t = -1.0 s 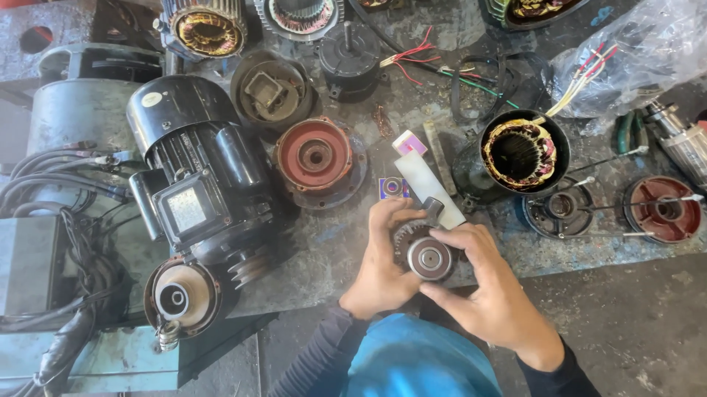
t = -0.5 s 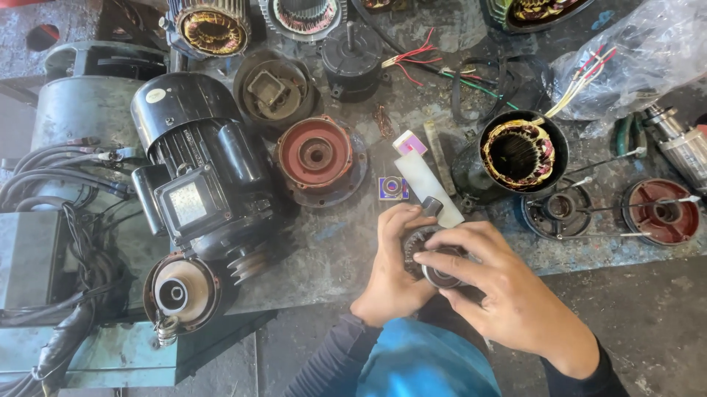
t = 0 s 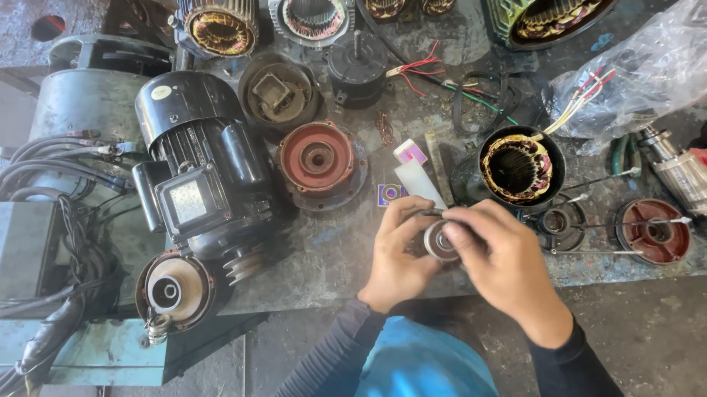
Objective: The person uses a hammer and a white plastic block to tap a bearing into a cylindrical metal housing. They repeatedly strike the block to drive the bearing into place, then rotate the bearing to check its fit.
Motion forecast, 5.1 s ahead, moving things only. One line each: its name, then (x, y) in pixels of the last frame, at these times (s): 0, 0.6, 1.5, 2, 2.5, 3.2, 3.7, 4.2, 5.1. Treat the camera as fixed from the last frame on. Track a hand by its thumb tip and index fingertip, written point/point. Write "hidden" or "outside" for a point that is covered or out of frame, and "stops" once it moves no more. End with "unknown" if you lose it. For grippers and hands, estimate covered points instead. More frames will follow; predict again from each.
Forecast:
motor rotor with ball bearing: (434, 237) (411, 208) (411, 241) (416, 250) (424, 246) (417, 247) (406, 249) (398, 241) (415, 243)
steel hammer with metal handle: (431, 216) (431, 216) (451, 248) (555, 264) (515, 266) (495, 258) (474, 254) (468, 253) (496, 253)
left hand: (448, 242)/(439, 225) (417, 212)/(412, 194) (419, 252)/(410, 234) (425, 259)/(424, 238) (437, 255)/(436, 233) (434, 256)/(433, 234) (432, 255)/(435, 235) (429, 250)/(425, 221) (428, 255)/(424, 229)
right hand: (442, 233)/(445, 216) (429, 238)/(421, 216) (442, 262)/(445, 236) (550, 271)/(522, 260) (487, 299)/(510, 281) (476, 288)/(507, 272) (451, 289)/(491, 269) (444, 288)/(476, 264) (482, 286)/(509, 256)

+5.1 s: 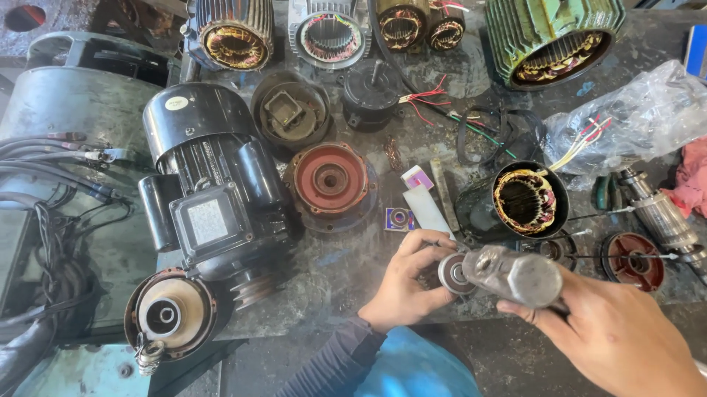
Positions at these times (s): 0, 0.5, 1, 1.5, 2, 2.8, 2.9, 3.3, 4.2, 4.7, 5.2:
motor rotor with ball bearing: (449, 271) (454, 284) (454, 264) (455, 264) (460, 276) (454, 266) (453, 269) (453, 279) (445, 263) (467, 276) (487, 279)
steel hammer with metal handle: (525, 283) (506, 272) (521, 302) (536, 273) (516, 260) (523, 300) (532, 289) (509, 262) (455, 245) stops
left hand: (463, 284)/(458, 258) (470, 293)/(469, 266) (466, 275)/(461, 249) (466, 274)/(461, 249) (476, 284)/(471, 260) (464, 278)/(458, 256) (463, 279)/(457, 258) (464, 287)/(458, 258) (449, 270)/(427, 256) (478, 289)/(456, 229) (504, 290)/(479, 240)
right hand: (512, 316)/(535, 287) (494, 308)/(511, 287) (514, 332)/(522, 300) (523, 306)/(549, 291) (502, 294)/(519, 274) (517, 328)/(521, 289) (519, 322)/(533, 298) (497, 280)/(499, 273) (477, 281)/(474, 256) (466, 299)/(469, 255) (493, 275)/(481, 273)

